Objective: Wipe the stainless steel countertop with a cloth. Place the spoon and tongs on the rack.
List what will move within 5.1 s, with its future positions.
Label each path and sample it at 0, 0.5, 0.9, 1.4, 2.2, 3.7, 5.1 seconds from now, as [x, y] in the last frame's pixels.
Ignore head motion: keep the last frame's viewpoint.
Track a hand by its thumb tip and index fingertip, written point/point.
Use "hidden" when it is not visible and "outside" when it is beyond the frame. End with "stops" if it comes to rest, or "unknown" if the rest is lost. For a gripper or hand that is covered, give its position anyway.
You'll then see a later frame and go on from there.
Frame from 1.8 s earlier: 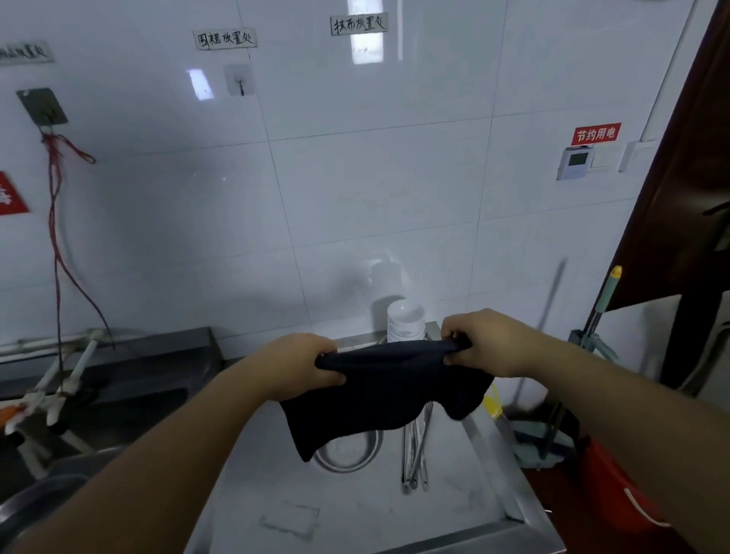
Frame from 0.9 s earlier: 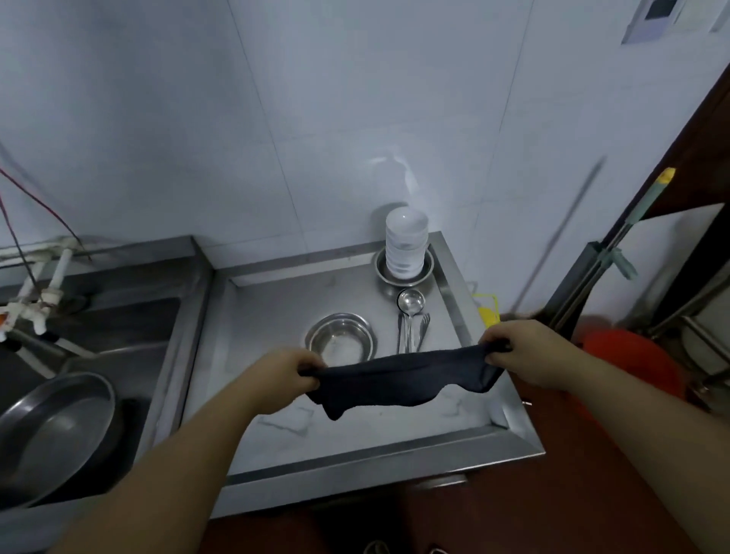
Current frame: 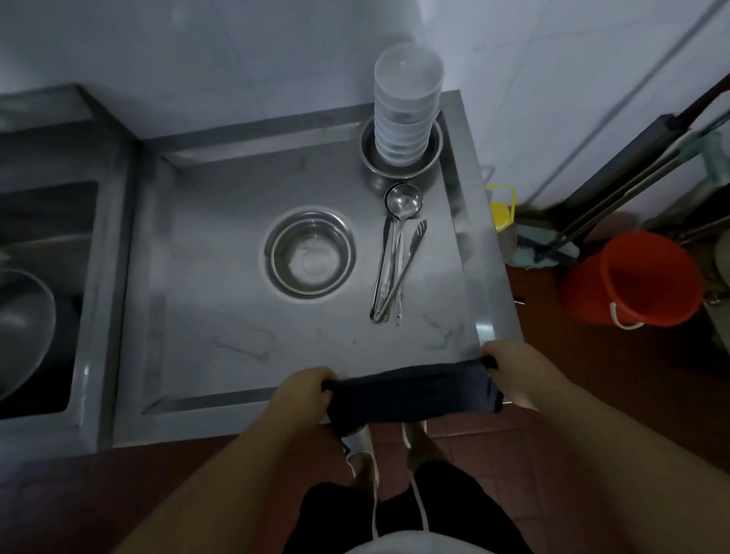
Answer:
steel tongs: [392, 273] [392, 273] [392, 273] [405, 255] [375, 254] [307, 258] [265, 390]
steel serving spoons: [399, 236] [399, 236] [399, 236] [399, 236] [399, 236] [406, 244] [364, 291]
left hand: [325, 389]/[335, 388] [323, 371]/[330, 368] [352, 380]/[351, 370] [400, 297]/[375, 285] [381, 285]/[365, 280] [323, 294]/[314, 292] [303, 388]/[273, 385]
right hand: [499, 367]/[483, 367] [490, 366]/[474, 355] [474, 347]/[469, 348] [453, 309]/[450, 300] [422, 289]/[424, 285] [409, 272]/[417, 273] [406, 293]/[429, 309]

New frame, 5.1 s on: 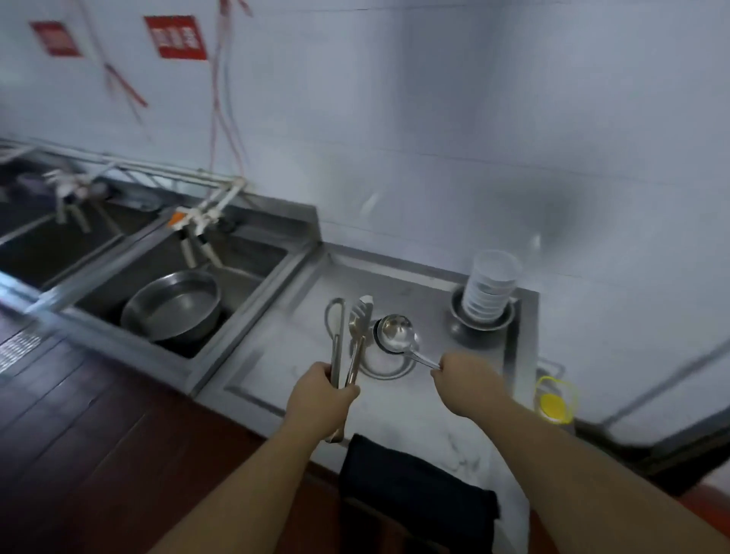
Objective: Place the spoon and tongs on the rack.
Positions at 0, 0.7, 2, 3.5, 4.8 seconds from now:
steel tongs: [346, 360] outside hidden hidden hidden
steel serving spoons: [415, 351] outside hidden hidden hidden
left hand: [356, 385]/[340, 376] outside unknown
right hand: [439, 368]/[449, 381] [112, 547]/outside unknown

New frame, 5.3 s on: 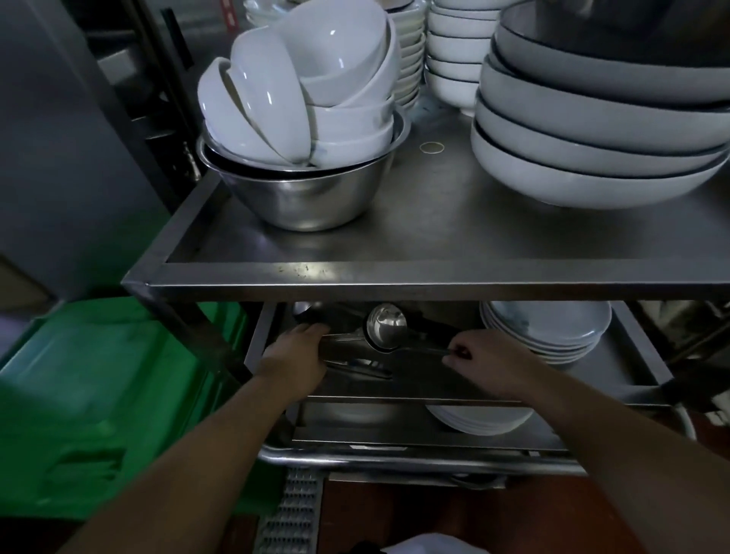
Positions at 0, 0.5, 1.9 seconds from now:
steel tongs: [339, 356] [343, 352] [328, 346]
left hand: [319, 360]/[327, 326] [331, 355]/[331, 323] [345, 364]/[348, 337]

